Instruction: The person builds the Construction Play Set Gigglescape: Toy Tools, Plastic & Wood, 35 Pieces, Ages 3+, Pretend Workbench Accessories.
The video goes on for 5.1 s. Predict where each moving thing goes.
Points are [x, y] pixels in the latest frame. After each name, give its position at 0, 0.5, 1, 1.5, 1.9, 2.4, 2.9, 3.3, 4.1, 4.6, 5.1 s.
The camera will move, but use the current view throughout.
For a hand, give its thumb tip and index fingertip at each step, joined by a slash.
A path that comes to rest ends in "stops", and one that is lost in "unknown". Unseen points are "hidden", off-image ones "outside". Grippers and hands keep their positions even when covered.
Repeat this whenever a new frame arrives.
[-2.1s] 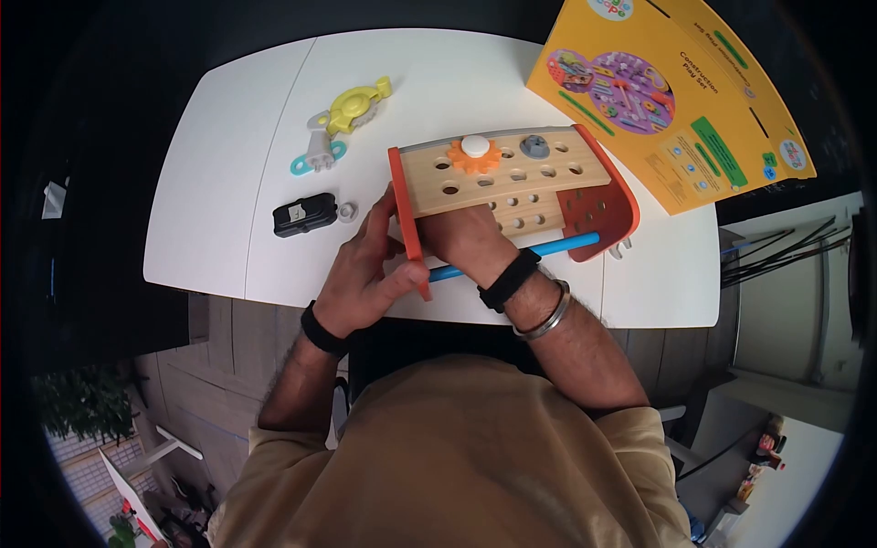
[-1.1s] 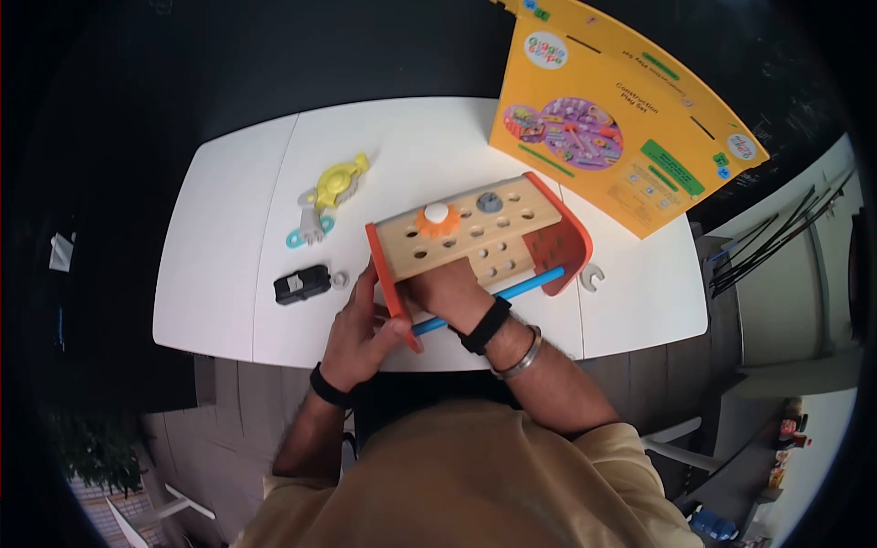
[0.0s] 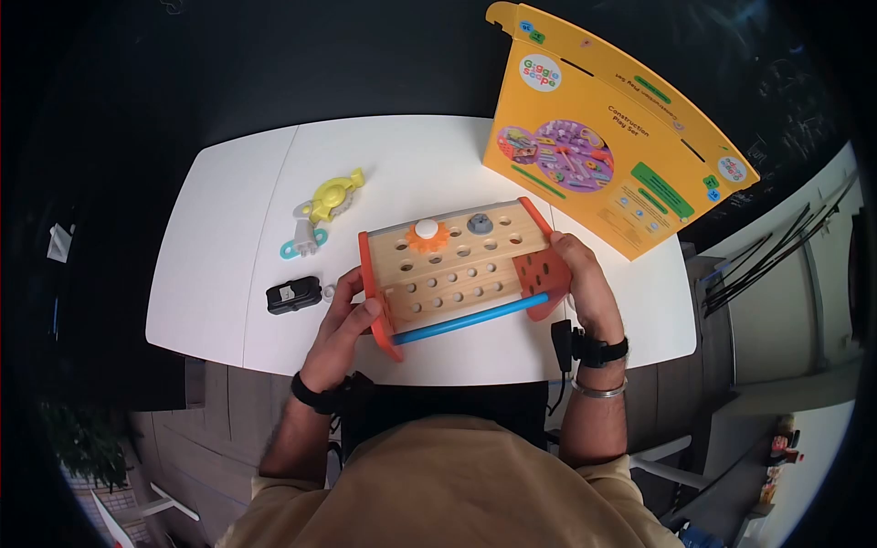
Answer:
yellow and gray toy saw: [327, 203] [327, 203] [327, 203] [327, 203] [327, 203] [332, 196] [308, 142] [358, 202] [374, 223] stops
left hand: [373, 295]/[375, 269] [381, 324]/[368, 263] [388, 330]/[373, 280] [318, 284]/[317, 253] [315, 220]/[298, 197] [319, 221]/[307, 199] [310, 162]/[308, 143] [385, 200]/[388, 158] [380, 197]/[389, 172] [386, 221]/[383, 166] [319, 242]/[311, 224]
right hand: [558, 228]/[538, 245] [567, 258]/[543, 253] [535, 313]/[534, 288] [548, 312]/[565, 281] [587, 343]/[593, 339] [550, 362]/[556, 362] stops

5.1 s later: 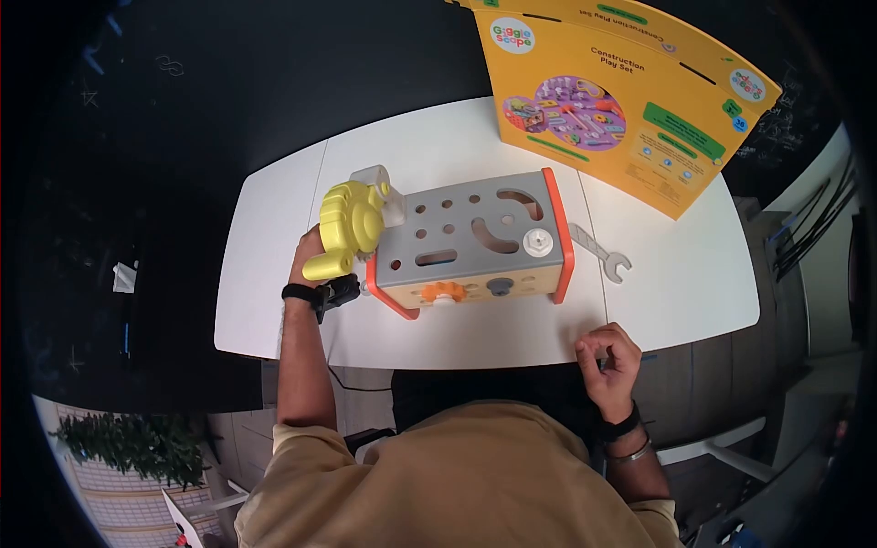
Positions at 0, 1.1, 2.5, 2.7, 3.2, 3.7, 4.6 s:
teal three-hole strip: hidden [356, 267] [380, 285] [429, 263] [434, 252] [432, 253] [418, 238]
small gray toy nut: [359, 296] [359, 296] hidden hidden hidden hidden [368, 322]
left hand: [349, 242]/[341, 228] [365, 280]/[361, 246] [388, 300]/[385, 270] [407, 282]/[430, 259] [419, 279]/[439, 251] [429, 281]/[417, 230] [370, 330]/[368, 317]
right hand: [579, 341]/[585, 339] [578, 344]/[583, 342] [573, 344]/[579, 343] [573, 344]/[579, 343] [571, 345]/[577, 343] [568, 345]/[575, 344] [554, 326]/[558, 313]

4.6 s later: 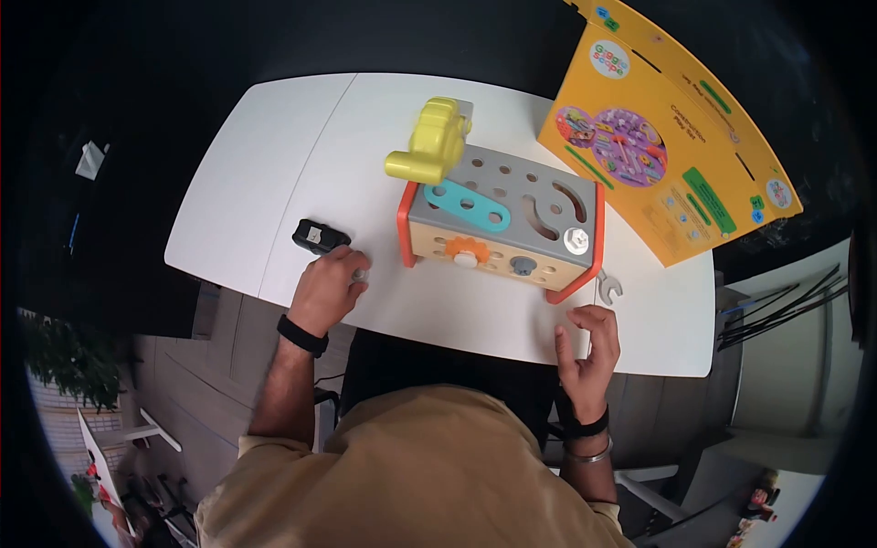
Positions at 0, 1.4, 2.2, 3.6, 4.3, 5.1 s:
small gray toy nut: [359, 274] [454, 275] stops
gray toy wrench: [604, 281] [601, 288] [531, 317] [517, 286] stops
left hand: [360, 282]/[362, 268] [438, 330]/[452, 290] [434, 333]/[445, 300] [432, 399]/[445, 367] [430, 420]/[438, 401] [440, 427]/[443, 419]
right hand: [562, 327]/[572, 316] [597, 316]/[609, 299] [544, 358]/[553, 327] [505, 417]/[514, 425] [456, 433]/[466, 439] [450, 420]/[460, 421]

